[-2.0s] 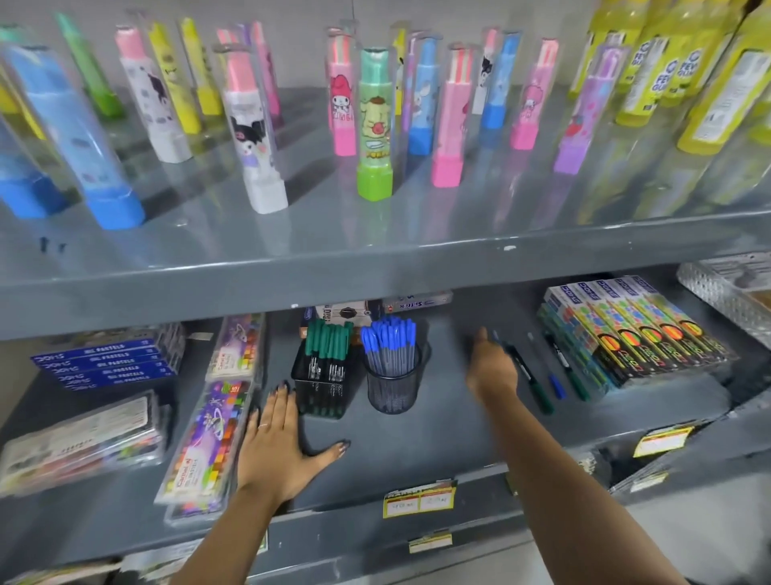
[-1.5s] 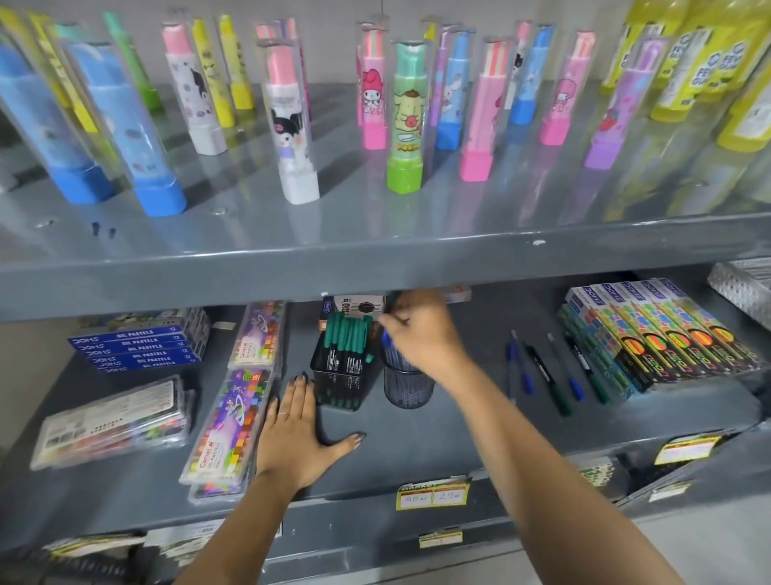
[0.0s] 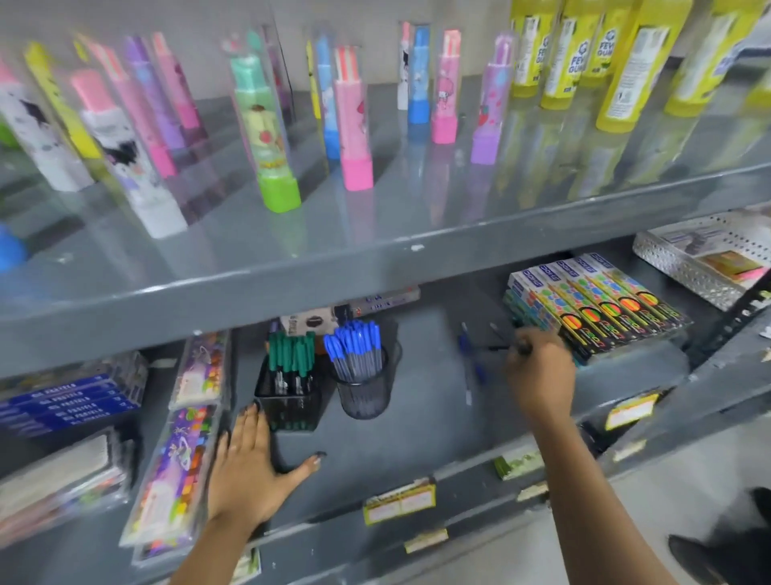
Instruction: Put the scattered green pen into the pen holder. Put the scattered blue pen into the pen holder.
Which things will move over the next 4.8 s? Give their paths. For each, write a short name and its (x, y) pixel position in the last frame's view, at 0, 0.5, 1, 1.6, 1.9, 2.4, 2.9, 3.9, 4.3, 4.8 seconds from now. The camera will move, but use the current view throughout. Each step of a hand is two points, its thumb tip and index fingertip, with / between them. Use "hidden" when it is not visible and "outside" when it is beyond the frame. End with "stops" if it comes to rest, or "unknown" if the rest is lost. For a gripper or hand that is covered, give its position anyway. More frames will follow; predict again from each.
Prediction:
green-capped pen: (506, 349) (295, 352) hidden hidden hidden hidden hidden hidden hidden hidden
green-capped pen: (529, 350) (529, 350) (529, 350) (527, 347) (526, 349) (491, 315) (280, 354) hidden hidden hidden
blue ballpoint pen: (465, 370) (465, 370) (465, 370) (465, 370) (465, 370) (465, 370) (465, 370) (449, 356) (356, 341) hidden
right hand: (516, 352)/(514, 341) (291, 336)/(303, 344) (360, 328)/(356, 313) (553, 379)/(548, 370) (550, 379)/(552, 373) (507, 304)/(524, 295) (271, 328)/(294, 333) (459, 350)/(454, 334) (357, 326)/(365, 329) (419, 327)/(419, 325)

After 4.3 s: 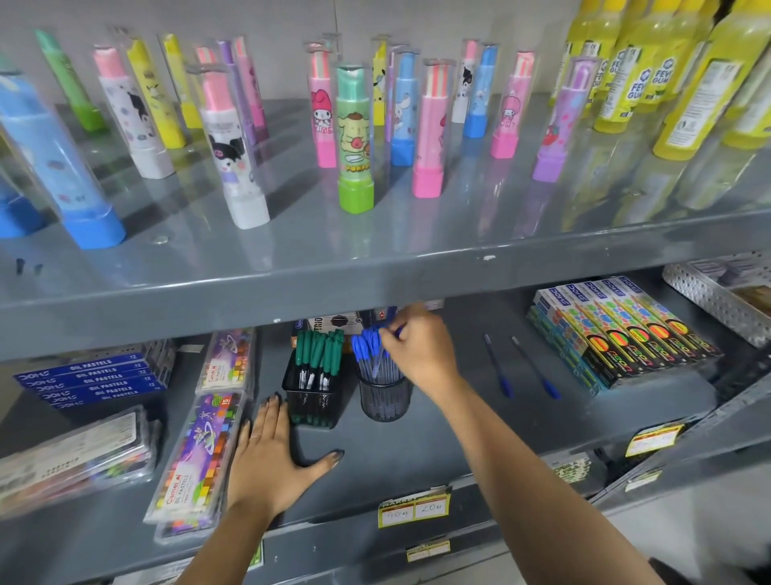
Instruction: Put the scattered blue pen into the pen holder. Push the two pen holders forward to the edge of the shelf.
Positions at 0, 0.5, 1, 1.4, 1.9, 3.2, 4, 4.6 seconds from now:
blue ballpoint pen: (498, 365) (498, 365) (493, 365) (450, 358) (379, 347) hidden hidden hidden
blue ballpoint pen: (535, 368) (535, 368) (535, 368) (535, 368) (535, 368) (483, 343) (386, 352) hidden
left hand: (337, 448)/(281, 393) (337, 448)/(280, 391) (337, 448)/(281, 393) (338, 448)/(280, 392) (337, 449)/(279, 392) (338, 449)/(282, 393) (339, 450)/(280, 393) (344, 398)/(293, 384)
right hand: (386, 329)/(394, 332) (447, 335)/(445, 334) (509, 389)/(512, 385) (469, 292)/(475, 285) (380, 332)/(381, 319) (498, 318)/(500, 302) (374, 347)/(388, 317) (360, 403)/(402, 364)

